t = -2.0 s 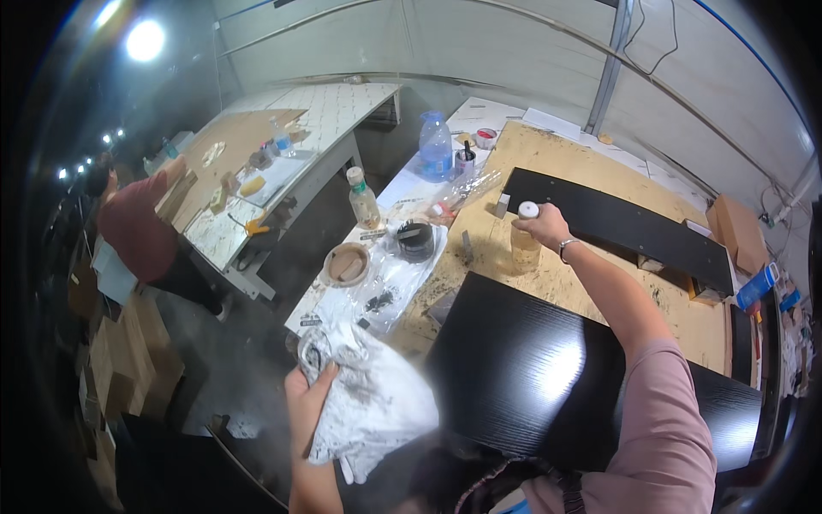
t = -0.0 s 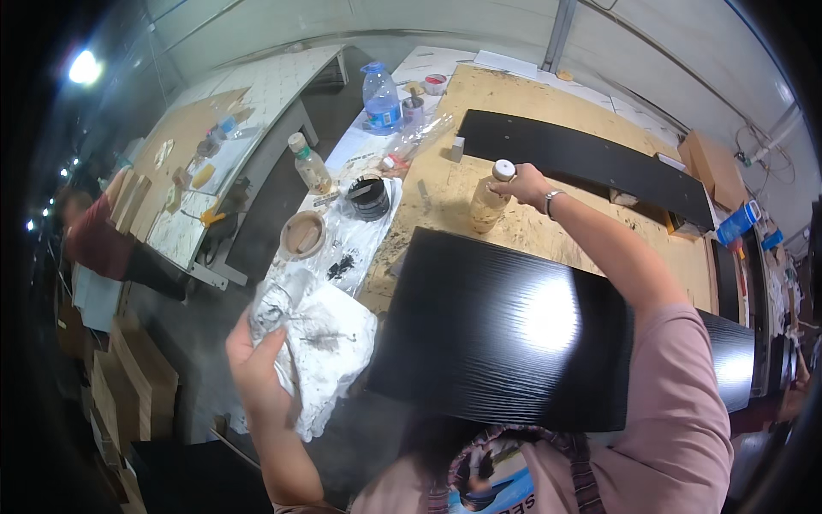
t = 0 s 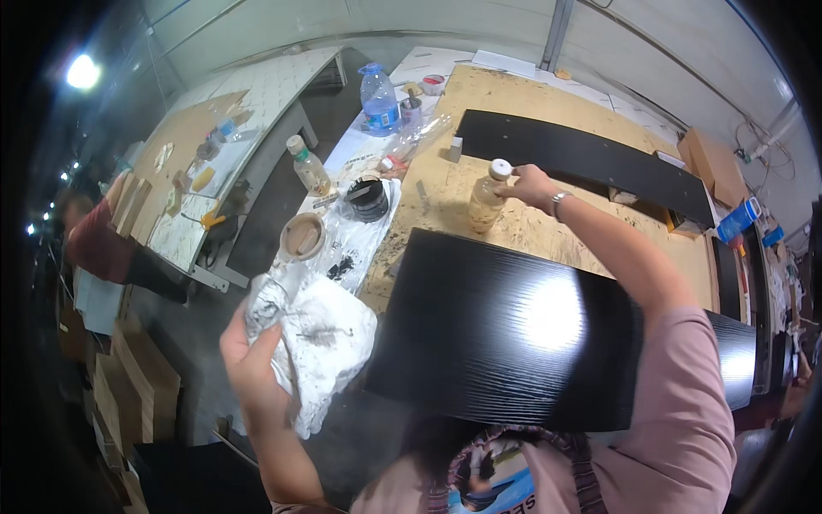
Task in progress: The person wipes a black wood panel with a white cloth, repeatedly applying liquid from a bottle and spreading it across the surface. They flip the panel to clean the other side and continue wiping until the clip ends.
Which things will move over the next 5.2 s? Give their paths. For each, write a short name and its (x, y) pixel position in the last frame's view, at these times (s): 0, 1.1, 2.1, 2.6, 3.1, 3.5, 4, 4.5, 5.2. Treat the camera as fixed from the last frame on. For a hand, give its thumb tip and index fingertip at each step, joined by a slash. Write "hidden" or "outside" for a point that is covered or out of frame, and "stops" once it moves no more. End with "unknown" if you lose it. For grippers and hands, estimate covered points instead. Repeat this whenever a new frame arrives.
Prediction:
stained white cloth: (315, 344) (467, 287) (333, 363) (538, 310) (670, 300) (712, 334) (727, 360) (742, 350) (743, 341)
left hand: (273, 322)/(271, 284) (539, 336)/(579, 328) (312, 328)/(333, 306) (533, 386)/(575, 361) (675, 344)/(690, 319) (696, 391)/(714, 365) (703, 412)/(718, 407) (724, 390)/(738, 385) (729, 376)/(739, 365)
right hand: (493, 188)/(508, 185) (587, 266)/(598, 288) (593, 263)/(602, 287) (726, 317)/(731, 310) (744, 376)/(748, 374) (743, 377)/(742, 375) (743, 389)/(738, 381) stops

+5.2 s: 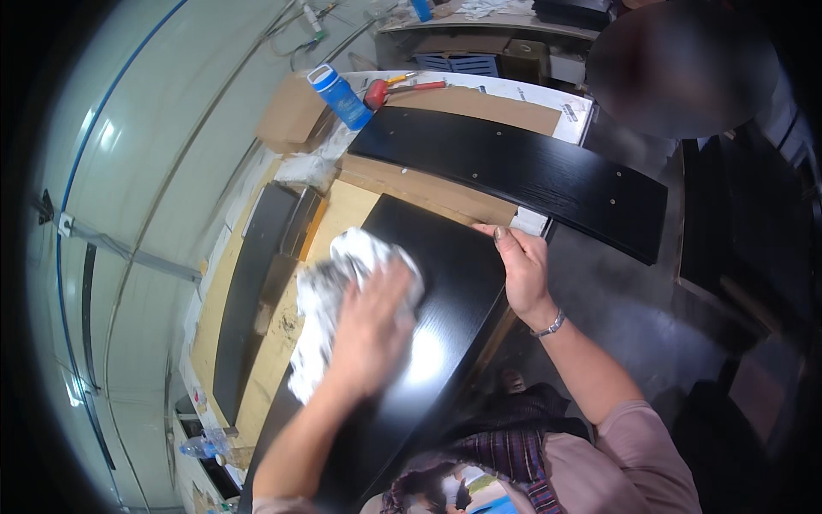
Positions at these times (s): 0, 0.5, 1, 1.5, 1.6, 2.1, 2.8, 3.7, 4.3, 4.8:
stained white cloth: (340, 302) (384, 287) (372, 323) (376, 270) (364, 251) (302, 325) outside (261, 508) outside (249, 506)
left hand: (411, 320)/(410, 274) (483, 339)/(497, 290) (437, 386)/(459, 338) (470, 299)/(483, 247) (451, 236)/(452, 202) (337, 254)/(338, 246) (265, 508)/(248, 499) (283, 463)/(271, 449) (257, 470)/(254, 468) (265, 458)/(264, 456)
right hand: (499, 226)/(475, 228) (510, 224)/(471, 227) (512, 222)/(471, 224) (513, 223)/(472, 231) (512, 223)/(475, 228) (513, 214)/(482, 220) (538, 192)/(505, 194) (546, 178)/(517, 179) (547, 176)/(518, 178) (556, 176)/(524, 177)

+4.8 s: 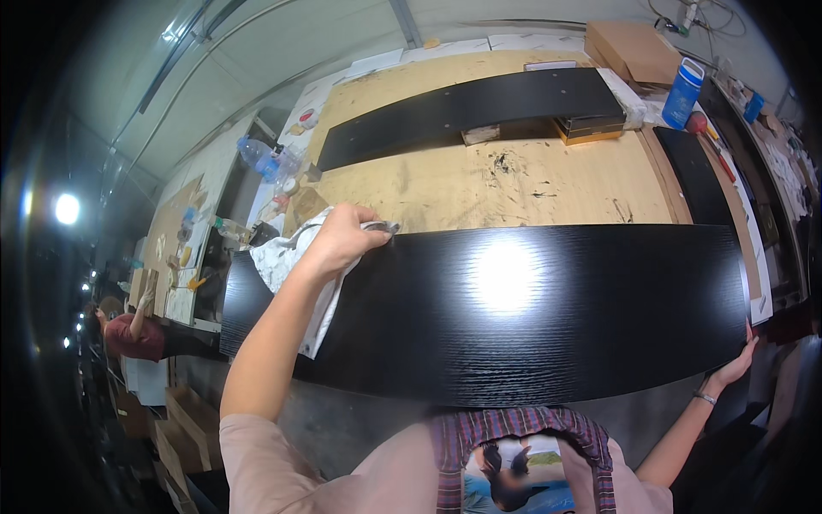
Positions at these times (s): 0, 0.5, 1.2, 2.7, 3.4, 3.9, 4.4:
stained white cloth: (293, 261) (279, 259) (282, 269) (307, 403) (309, 399) (313, 402) (310, 372)
left hand: (386, 240)/(382, 236) (364, 258)/(359, 239) (365, 256)/(364, 228) (314, 371)/(293, 361) (313, 372)/(295, 361) (314, 373)/(295, 359) (376, 396)/(377, 373)
right hand: (755, 338)/(745, 314) (755, 341)/(746, 317) (755, 340)/(746, 317) (426, 227)/(452, 235) stops

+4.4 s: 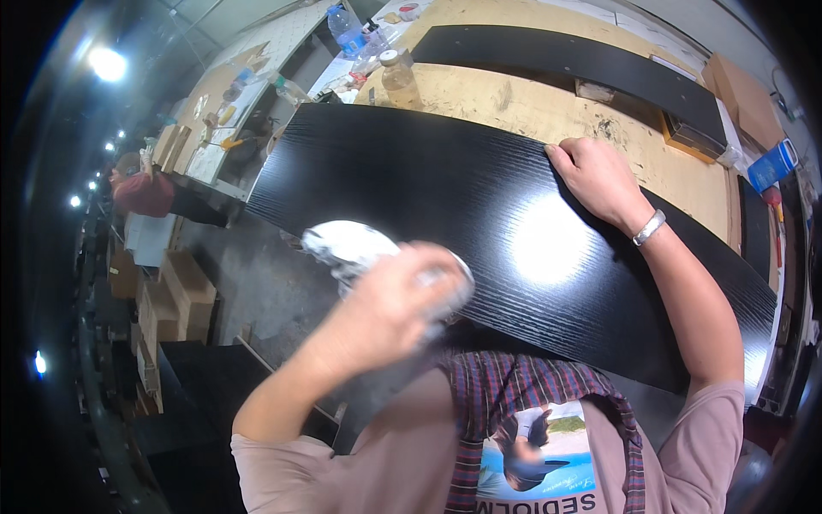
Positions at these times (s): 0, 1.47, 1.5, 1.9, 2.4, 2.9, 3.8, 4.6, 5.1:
stained white cloth: (366, 257) (318, 243) (328, 246) (250, 206) (264, 185) (292, 146) (241, 204) (268, 264) (277, 287)
small gray sanding block: hidden hidden hidden hidden hidden hidden hidden (242, 185) (276, 193)
left hand: (437, 310)/(455, 282) (376, 285)/(386, 264) (396, 295)/(405, 274) (321, 222)/(339, 191) (317, 132)/(320, 108) (388, 166)/(405, 119) (282, 227)/(287, 201) (263, 247)/(268, 252) (272, 273)/(278, 280)
right hand: (551, 148)/(567, 169) (552, 149)/(569, 173) (553, 149)/(570, 173) (558, 150)/(575, 173) (561, 158)/(578, 177) (578, 166)/(591, 185) (579, 154)/(596, 176) (273, 140)/(274, 136) (297, 204)/(300, 200)

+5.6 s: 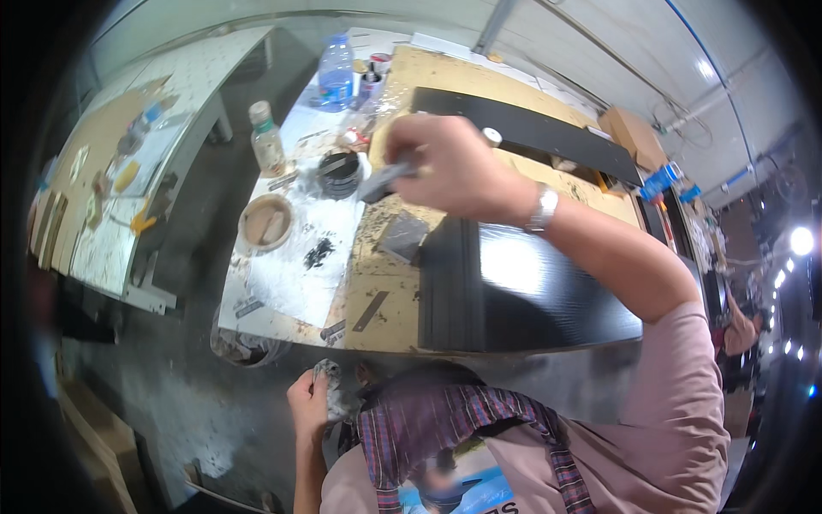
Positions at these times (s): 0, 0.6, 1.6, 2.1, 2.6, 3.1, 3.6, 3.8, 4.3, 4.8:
stained white cloth: (331, 389) (383, 381) (385, 400) (376, 402) (355, 376) (269, 306) (639, 264) (628, 251) (634, 255) (624, 271)
small gray sanding block: (383, 181) (491, 302) (497, 181) (498, 176) (600, 212) (655, 241) (676, 252) (682, 256) (688, 259) (696, 265)
left hand: (323, 372)/(325, 373) (381, 363)/(379, 364) (374, 385)/(372, 393) (367, 378)/(366, 384) (348, 355)/(349, 365) (218, 297)/(208, 280) (636, 281)/(635, 250) (625, 289)/(631, 258) (632, 288)/(632, 259) (619, 266)/(616, 237)
right hand: (397, 180)/(393, 163) (502, 304)/(482, 284) (484, 181)/(483, 179) (486, 185)/(488, 180) (587, 223)/(591, 223) (646, 243)/(647, 247) (664, 256)/(664, 257) (671, 260)/(670, 259) (678, 260)/(678, 261) (687, 266)/(686, 264)

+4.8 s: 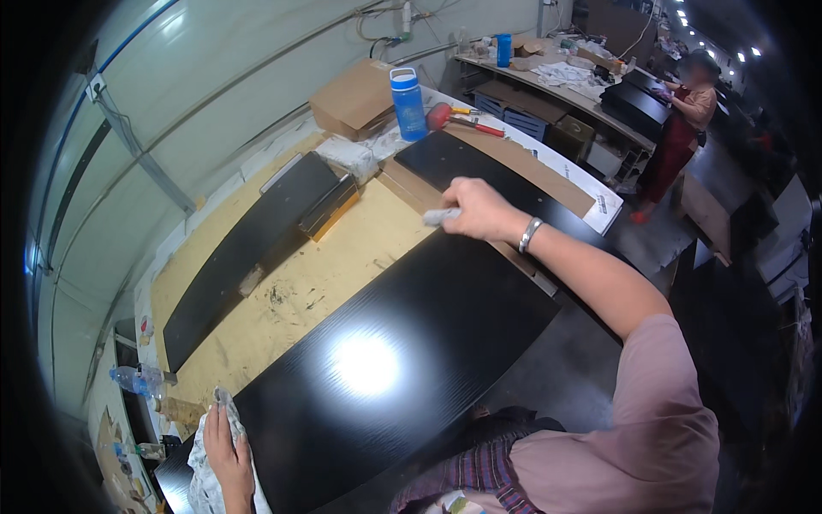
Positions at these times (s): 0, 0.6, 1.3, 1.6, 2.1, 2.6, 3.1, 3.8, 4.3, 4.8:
stained white cloth: (218, 465) (218, 463) (215, 462) (214, 461) (213, 459) (218, 470) (210, 474) outside outside outside
small gray sanding block: (441, 217) (467, 218) (535, 276) (579, 294) (552, 334) (523, 353) (333, 500) (499, 383) (312, 505) outside
right hand: (448, 219)/(451, 211) (475, 218)/(466, 209) (545, 285)/(527, 271) (583, 310)/(582, 290) (553, 343)/(559, 324) (525, 367)/(529, 342) (345, 508)/(338, 497) (492, 391)/(505, 382) (318, 508)/(310, 502) outside

